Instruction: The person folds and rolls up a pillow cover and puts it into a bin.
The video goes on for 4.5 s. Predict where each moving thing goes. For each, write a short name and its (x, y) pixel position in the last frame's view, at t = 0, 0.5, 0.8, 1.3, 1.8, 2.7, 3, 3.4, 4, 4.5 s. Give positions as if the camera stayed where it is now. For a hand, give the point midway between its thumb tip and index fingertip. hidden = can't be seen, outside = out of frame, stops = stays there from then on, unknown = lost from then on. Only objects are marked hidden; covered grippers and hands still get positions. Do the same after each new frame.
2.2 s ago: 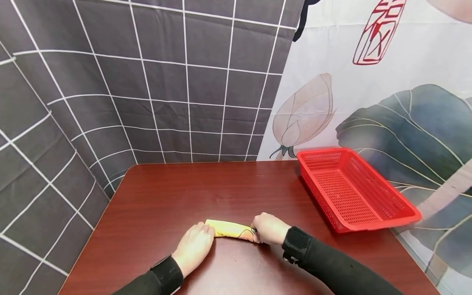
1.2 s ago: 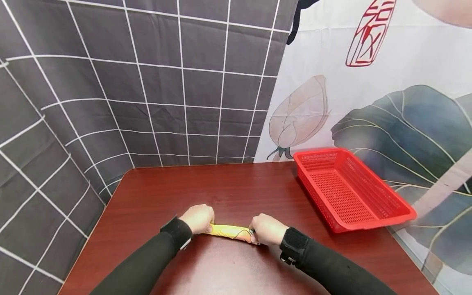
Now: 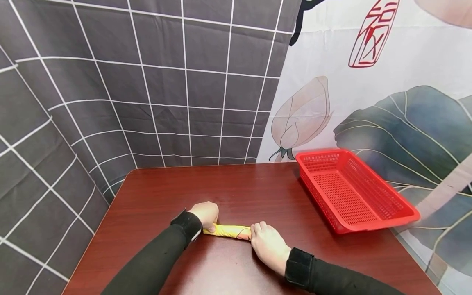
yellow patterned pillow cover: (231, 232) (231, 232) (233, 234) (234, 234) (234, 234) (235, 235) (235, 235) (238, 239) (244, 242) (244, 247)
left hand: (213, 231) (213, 230) (213, 231) (213, 229) (220, 238) (220, 235) (221, 235) (223, 235) (231, 234) (229, 235)
right hand: (257, 232) (263, 241) (261, 246) (262, 246) (261, 246) (256, 240) (254, 243) (244, 241) (246, 246) (245, 252)

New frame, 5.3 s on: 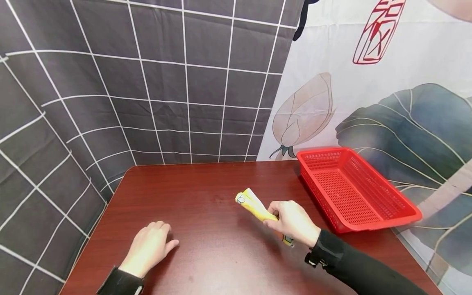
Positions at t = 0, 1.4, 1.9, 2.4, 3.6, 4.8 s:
yellow patterned pillow cover: (265, 216) (344, 165) (347, 171) (343, 180) (337, 192) hidden
left hand: (175, 240) (162, 238) (163, 241) (167, 242) stops
right hand: (271, 222) (347, 167) (352, 175) (348, 186) (342, 197) unknown

